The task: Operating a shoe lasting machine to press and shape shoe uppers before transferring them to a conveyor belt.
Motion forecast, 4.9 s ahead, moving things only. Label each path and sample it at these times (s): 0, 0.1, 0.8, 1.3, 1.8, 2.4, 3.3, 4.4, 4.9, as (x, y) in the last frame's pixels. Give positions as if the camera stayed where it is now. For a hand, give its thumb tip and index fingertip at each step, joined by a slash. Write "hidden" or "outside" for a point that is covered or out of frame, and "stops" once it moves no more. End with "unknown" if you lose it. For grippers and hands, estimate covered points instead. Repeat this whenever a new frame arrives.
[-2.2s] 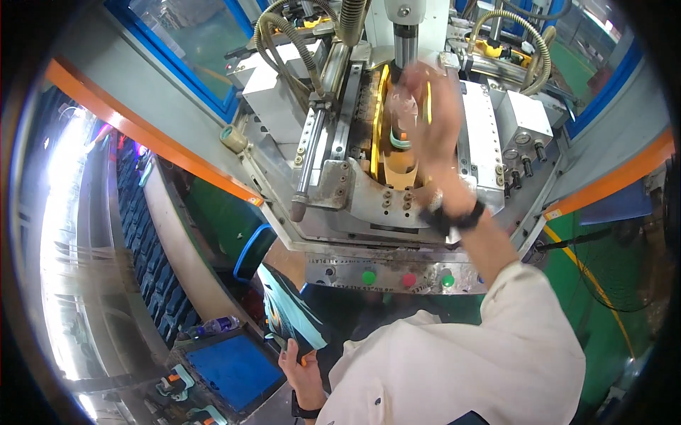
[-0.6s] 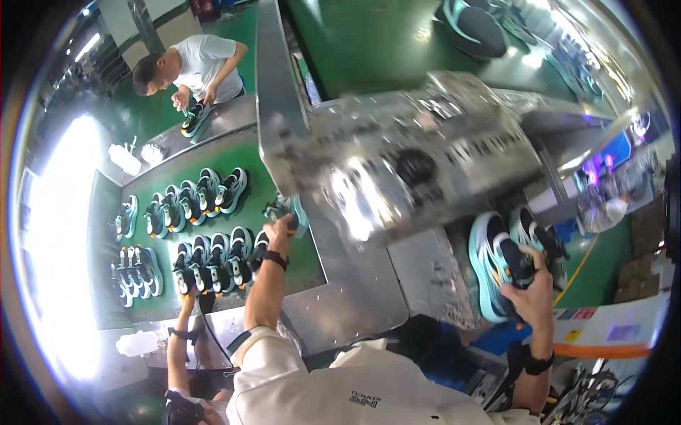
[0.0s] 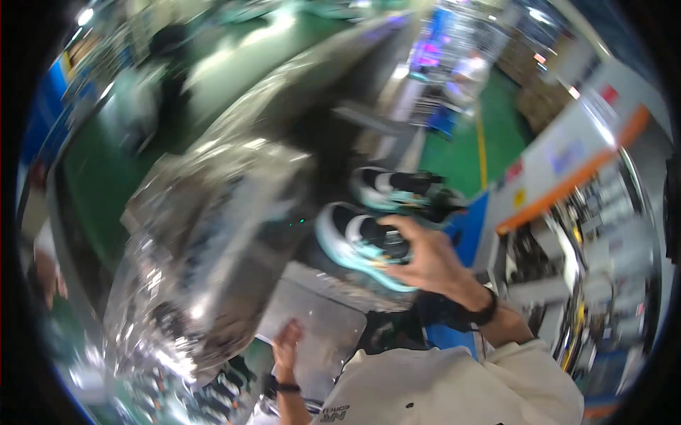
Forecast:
mint and black sneaker: (367, 244) (396, 232) (580, 341) (567, 391) (574, 335) (570, 308) hidden hidden hidden
mint and black sneaker: hidden hidden (595, 332) (568, 311) (580, 323) (536, 311) (311, 364) (216, 350) hidden
mint and black sneaker: hidden hidden hidden hidden hidden hidden (626, 97) (140, 45) (588, 270)
left hand: (291, 332)/(290, 324) (350, 334)/(350, 323) (551, 328)/(547, 322) (554, 322)/(555, 304) (555, 326)/(551, 324) (498, 333)/(491, 323) (301, 364)/(291, 362) (240, 350)/(219, 361) (435, 306)/(450, 272)
right hand: (390, 266)/(390, 222) (404, 267)/(411, 221) (560, 352)/(573, 343) (558, 400)/(564, 403) (574, 335)/(576, 339) (549, 312)/(555, 308) (557, 344)/(565, 322) (128, 38)/outside (587, 197)/(571, 183)

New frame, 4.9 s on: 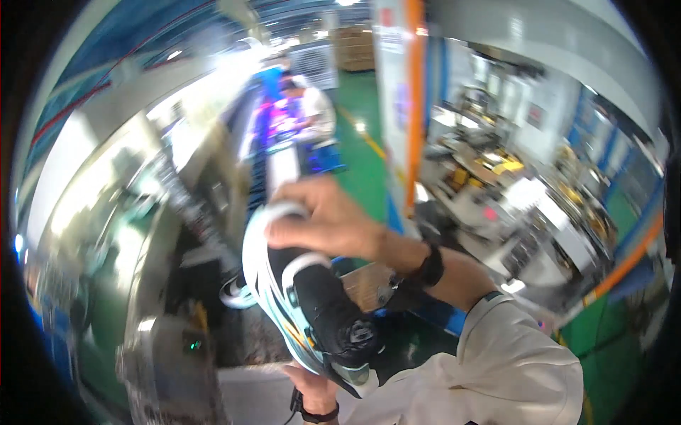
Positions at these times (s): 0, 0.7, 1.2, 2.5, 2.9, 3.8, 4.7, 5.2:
mint and black sneaker: (309, 297) (562, 254) (604, 284) (537, 216) (537, 216) hidden hidden hidden
mint and black sneaker: hidden (576, 230) (536, 221) (477, 307) (412, 380) outside hidden hidden
mint and black sneaker: hidden hidden hidden hidden (137, 218) (141, 186) (126, 248) (352, 310)
left hand: (287, 368)/(317, 326) (548, 255)/(535, 242) (534, 236)/(524, 223) (463, 338)/(452, 333) (409, 388)/(404, 386) outside (309, 386)/(310, 382) (291, 330)/(350, 306)
right hand: (270, 236)/(272, 226) (557, 269)/(558, 266) (605, 294)/(612, 292) (471, 296)/(469, 291) (466, 285)/(464, 279) (160, 177)/(157, 149) (140, 256)/(143, 226) (373, 304)/(341, 300)

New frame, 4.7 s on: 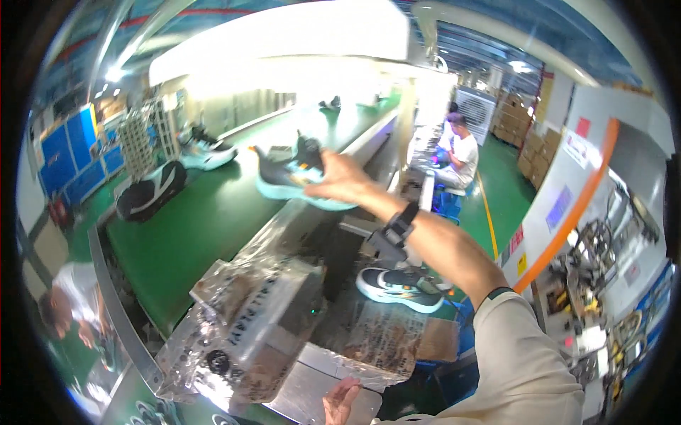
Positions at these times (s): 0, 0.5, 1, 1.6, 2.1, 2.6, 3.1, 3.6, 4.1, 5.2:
mint and black sneaker: (298, 175) (486, 351) (575, 384) hidden (576, 366) (576, 357) (576, 357) (576, 357) (576, 357) hidden
mint and black sneaker: hidden hidden (605, 370) (580, 355) (584, 364) (533, 372) outside outside outside outside
left hand: (353, 390)/(353, 387) (437, 345)/(474, 347) (572, 391)/(573, 370) (569, 368)/(570, 353) (558, 376)/(555, 374) (495, 402)/(493, 396) outside outside (259, 417)/(251, 412) (400, 371)/(387, 354)
right hand: (308, 192)/(324, 168) (501, 353)/(501, 340) (571, 394)/(575, 387) unknown

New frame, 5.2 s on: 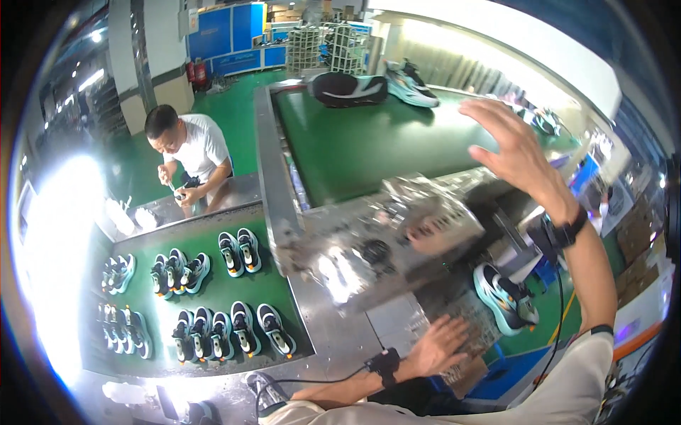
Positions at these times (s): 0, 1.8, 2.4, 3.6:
mint and black sneaker: (410, 85) (623, 261) outside outside
left hand: (463, 355)/(465, 333) (362, 384)/(366, 374) outside outside

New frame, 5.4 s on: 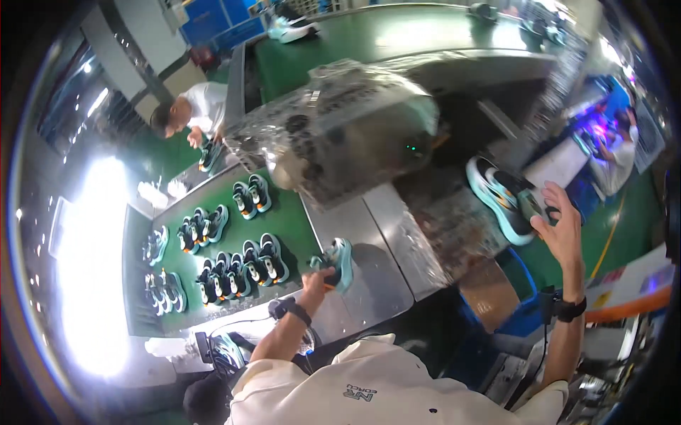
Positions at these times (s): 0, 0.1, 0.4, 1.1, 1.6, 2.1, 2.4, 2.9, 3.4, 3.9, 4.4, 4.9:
mint and black sneaker: (334, 265) (318, 250) (262, 203) hidden hidden hidden hidden hidden hidden (255, 230) stops
mint and black sneaker: hidden hidden hidden hidden hidden hidden hidden hidden (508, 424) outside (294, 311) (278, 294)
mint and black sneaker: (507, 200) (505, 198) (506, 203) (518, 199) outside hidden hidden outside outside outside hidden hidden
left hand: (332, 270)/(329, 265) (321, 256)/(319, 252) (273, 211)/(271, 208) (403, 330)/(406, 333) outside/(535, 421) outside outside outside outside/(486, 418) outside/(401, 421) (298, 318)/(287, 313) (293, 312)/(275, 304)
right hand: (538, 217)/(548, 186) (525, 209)/(531, 177) (514, 214)/(515, 181) (511, 219)/(538, 197) outside unknown

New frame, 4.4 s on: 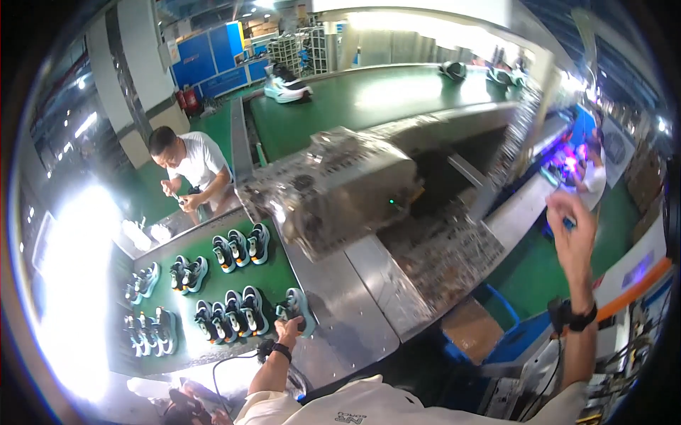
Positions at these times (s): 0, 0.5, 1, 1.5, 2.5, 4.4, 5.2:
mint and black sneaker: (297, 310) (279, 303) (235, 322) stops
mint and black sneaker: hidden hidden hidden hidden hidden (345, 423) (241, 343)
mint sneaker with pink toe: (286, 85) (286, 85) (303, 93) (339, 66) hidden hidden hidden
left hand: (301, 318)/(288, 316) (292, 319)/(274, 313) (283, 306)/(270, 304) (303, 300)/(298, 293) unknown
right hand: (552, 210)/(554, 198) (309, 76)/(320, 58) (319, 102)/(319, 93) (361, 92)/(358, 59) unknown

